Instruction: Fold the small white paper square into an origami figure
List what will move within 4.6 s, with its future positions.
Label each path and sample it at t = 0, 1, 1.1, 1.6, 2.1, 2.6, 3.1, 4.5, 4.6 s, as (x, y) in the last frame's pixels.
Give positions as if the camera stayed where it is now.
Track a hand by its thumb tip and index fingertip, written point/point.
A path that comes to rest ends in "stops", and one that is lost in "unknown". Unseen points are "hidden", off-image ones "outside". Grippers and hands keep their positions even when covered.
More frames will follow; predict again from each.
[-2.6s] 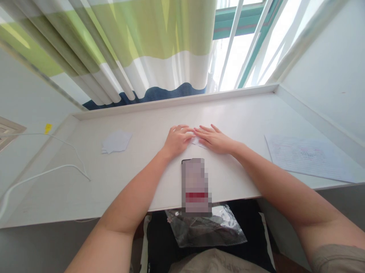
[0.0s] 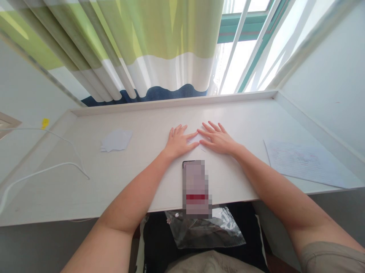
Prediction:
small white folded paper: (195, 140) (198, 141) (199, 140) (194, 136) (195, 130) (198, 144) (199, 145) (196, 136) (195, 134)
left hand: (198, 143)/(197, 134) (197, 143)/(195, 134) (197, 142)/(194, 133) (180, 132)/(185, 130) (187, 130)/(184, 126) (194, 144)/(193, 138) (194, 138)/(194, 141) (188, 140)/(189, 142) (188, 140)/(189, 142)
right hand: (199, 142)/(195, 131) (211, 132)/(207, 126) (206, 134)/(203, 134) (200, 146)/(197, 144) (207, 132)/(205, 134) (205, 139)/(200, 140) (201, 134)/(198, 131) (205, 139)/(200, 141) (206, 139)/(201, 142)

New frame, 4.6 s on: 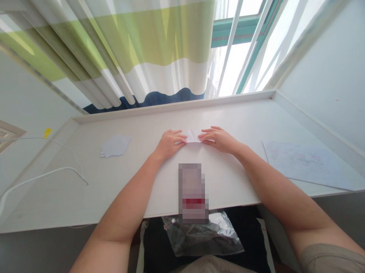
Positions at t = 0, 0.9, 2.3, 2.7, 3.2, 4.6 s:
left hand: (185, 143)/(186, 146) (182, 139)/(180, 143) (182, 138)/(184, 137) (181, 137)/(181, 136) (182, 142)/(183, 144) (180, 140)/(178, 142)
right hand: (203, 142)/(199, 145) (199, 135)/(196, 134) (195, 138)/(190, 138) (197, 138)/(191, 129) (198, 140)/(197, 143) (203, 138)/(204, 140)

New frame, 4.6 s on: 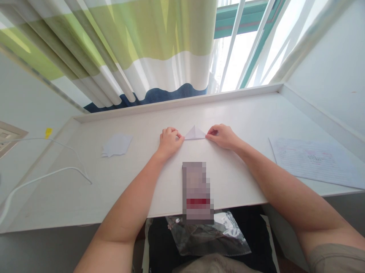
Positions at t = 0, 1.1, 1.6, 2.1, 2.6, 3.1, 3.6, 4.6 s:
small white folded paper: (194, 134) (197, 134) (195, 131) (195, 129) (197, 123) (196, 124) stops
left hand: (182, 138)/(180, 140) (182, 138)/(185, 136) (181, 137)/(183, 132) (191, 141)/(185, 134) (187, 133)/(182, 134) (184, 132)/(181, 134) (186, 132)/(181, 134) (186, 135)/(182, 132)
right hand: (207, 135)/(207, 138) (214, 134)/(210, 136) (207, 135)/(209, 135) (207, 131)/(209, 132) (209, 128)/(211, 129) (208, 131)/(210, 131) (208, 128)/(209, 133) (207, 128)/(210, 135)

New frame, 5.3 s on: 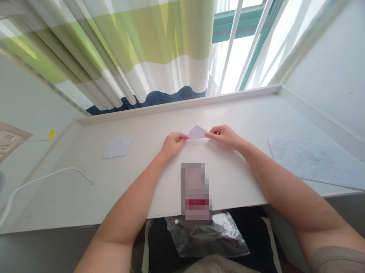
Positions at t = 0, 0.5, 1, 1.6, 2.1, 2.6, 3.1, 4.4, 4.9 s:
small white folded paper: (197, 133) (196, 136) (197, 137) (194, 136) (193, 137) (191, 137) (194, 136) (194, 139) (195, 139)
left hand: (185, 139)/(188, 139) (184, 140)/(191, 140) (187, 143)/(197, 142) (187, 145)/(194, 143) (188, 146)/(192, 147) (183, 145)/(184, 140) (184, 142)/(185, 142) (185, 145)/(186, 143) (188, 145)/(191, 145)
right hand: (204, 134)/(211, 140) (204, 137)/(212, 142) (203, 137)/(198, 137) (203, 138)/(193, 137) (203, 138)/(193, 138) (203, 138)/(194, 137) (202, 138)/(198, 132) (201, 139)/(200, 138) (201, 139)/(199, 139)

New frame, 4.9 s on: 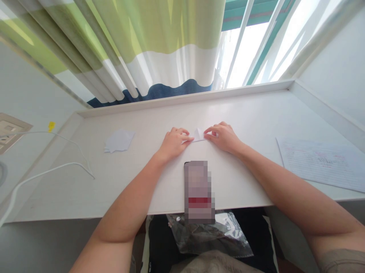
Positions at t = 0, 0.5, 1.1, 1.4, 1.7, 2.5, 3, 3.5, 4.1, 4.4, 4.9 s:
small white folded paper: (198, 136) (196, 136) (194, 135) (195, 135) (199, 131) (200, 131) (206, 136) (207, 136) (205, 123) (205, 123) (202, 124)
left hand: (191, 141)/(195, 141) (190, 141)/(195, 141) (195, 139)/(193, 135) (195, 139)/(193, 132) (200, 136)/(198, 132) (202, 134)/(197, 138) (204, 141)/(200, 145) (205, 142)/(200, 147) (203, 129)/(198, 135) stops
right hand: (205, 135)/(203, 135) (206, 136)/(196, 138) (201, 139)/(197, 138) (201, 138)/(197, 132) (203, 132)/(203, 134) (202, 130)/(206, 135) (203, 129)/(204, 133) (205, 126)/(206, 130) (195, 132)/(197, 136) (199, 130)/(200, 136) (213, 117)/(215, 126)

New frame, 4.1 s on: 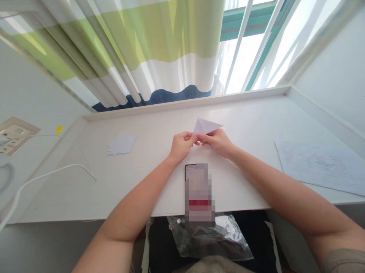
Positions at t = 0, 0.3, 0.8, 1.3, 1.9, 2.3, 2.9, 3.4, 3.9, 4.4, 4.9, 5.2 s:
left hand: (203, 133)/(199, 139) (204, 132)/(200, 139) (203, 135)/(198, 141) (205, 141)/(202, 140) (207, 141)/(202, 147) (207, 143)/(203, 147) (206, 139)/(201, 143) (208, 141)/(201, 144) (207, 141)/(201, 144) (205, 136)/(200, 139) (207, 140)/(201, 142) (207, 140)/(201, 143)
right hand: (195, 135)/(198, 140) (199, 133)/(200, 139) (212, 121)/(215, 130) (215, 120)/(217, 129) (214, 120)/(214, 132) (199, 136)/(205, 143) (215, 120)/(215, 128) (213, 119)/(215, 128) (215, 120)/(216, 127) (209, 125)/(207, 130) (214, 121)/(213, 127) (215, 121)/(216, 129)

